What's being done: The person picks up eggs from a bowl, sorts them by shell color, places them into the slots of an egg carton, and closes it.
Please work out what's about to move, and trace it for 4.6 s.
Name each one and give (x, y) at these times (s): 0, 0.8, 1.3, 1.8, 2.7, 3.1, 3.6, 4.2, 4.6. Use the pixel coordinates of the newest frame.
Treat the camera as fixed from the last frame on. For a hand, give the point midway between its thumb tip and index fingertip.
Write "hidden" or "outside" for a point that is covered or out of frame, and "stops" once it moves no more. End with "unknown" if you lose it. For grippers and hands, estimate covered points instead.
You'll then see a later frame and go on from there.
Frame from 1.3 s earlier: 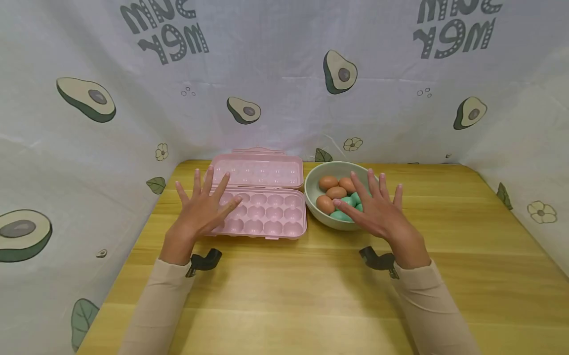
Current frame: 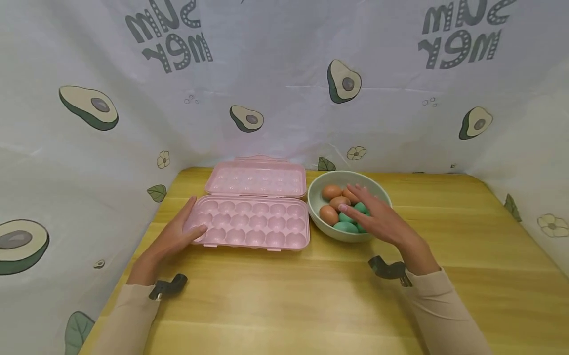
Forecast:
right hand: (356, 197) (355, 207) (355, 219) (355, 224) (356, 225) (357, 227) (355, 227) (355, 225) (355, 219)

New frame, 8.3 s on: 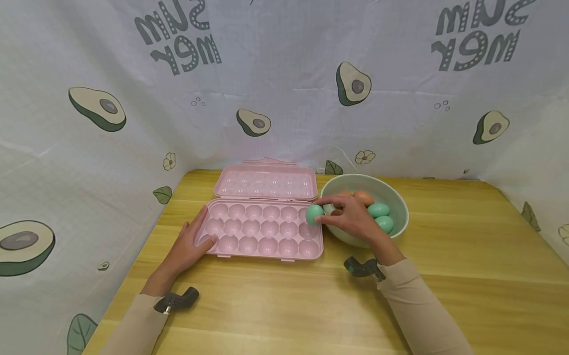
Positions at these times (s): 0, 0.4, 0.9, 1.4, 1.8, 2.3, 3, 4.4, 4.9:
mint green egg: (315, 215) (315, 217) (313, 220) (310, 224) stops
right hand: (327, 215) (325, 217) (322, 220) (321, 222) (321, 222) (323, 223) (332, 220) (368, 213) (369, 218)

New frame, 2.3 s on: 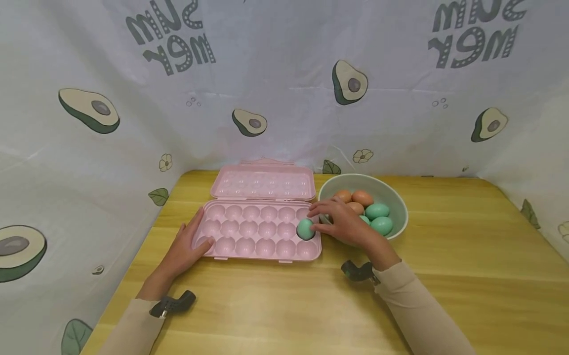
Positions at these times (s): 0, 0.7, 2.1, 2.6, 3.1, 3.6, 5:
mint green egg: (364, 220) (364, 220) (364, 220) (364, 220) (364, 220) (364, 220) (354, 231)
right hand: (320, 224) (330, 221) (365, 213) (366, 218) (367, 222) (365, 225) (359, 234)

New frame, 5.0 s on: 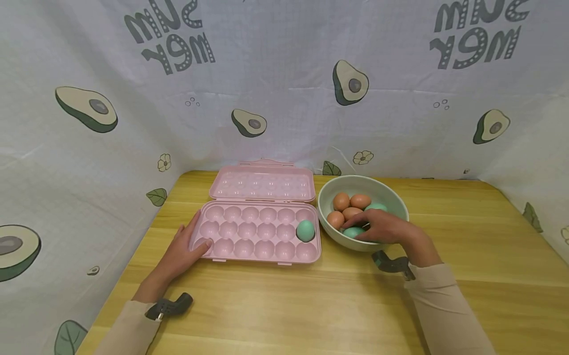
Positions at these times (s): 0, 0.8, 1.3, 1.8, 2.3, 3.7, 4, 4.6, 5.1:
mint green egg: (353, 233) (353, 232) (352, 229) (351, 225) (348, 217) (334, 207) (324, 207) (309, 208) (302, 209)
right hand: (359, 236) (359, 235) (359, 229) (359, 223) (356, 215) (344, 204) (335, 204) (319, 206) (311, 208)

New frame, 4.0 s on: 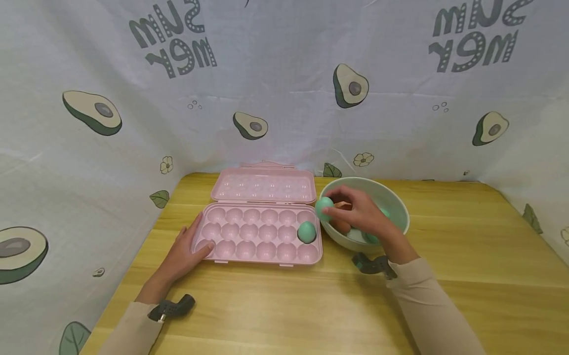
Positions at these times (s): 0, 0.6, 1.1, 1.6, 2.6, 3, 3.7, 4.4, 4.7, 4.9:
mint green egg: (325, 208) (310, 209) (303, 211) (295, 214) (290, 224) (288, 229) stops
right hand: (335, 206) (320, 207) (312, 210) (304, 211) (299, 224) stops

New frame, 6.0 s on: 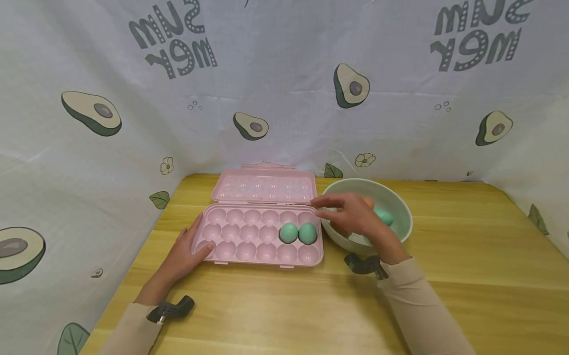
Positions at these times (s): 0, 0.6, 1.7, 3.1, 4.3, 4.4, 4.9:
mint green egg: (376, 233) (376, 233) (376, 233) (363, 236) stops
right hand: (325, 210) (346, 204) (379, 215) (380, 231) (371, 240) stops

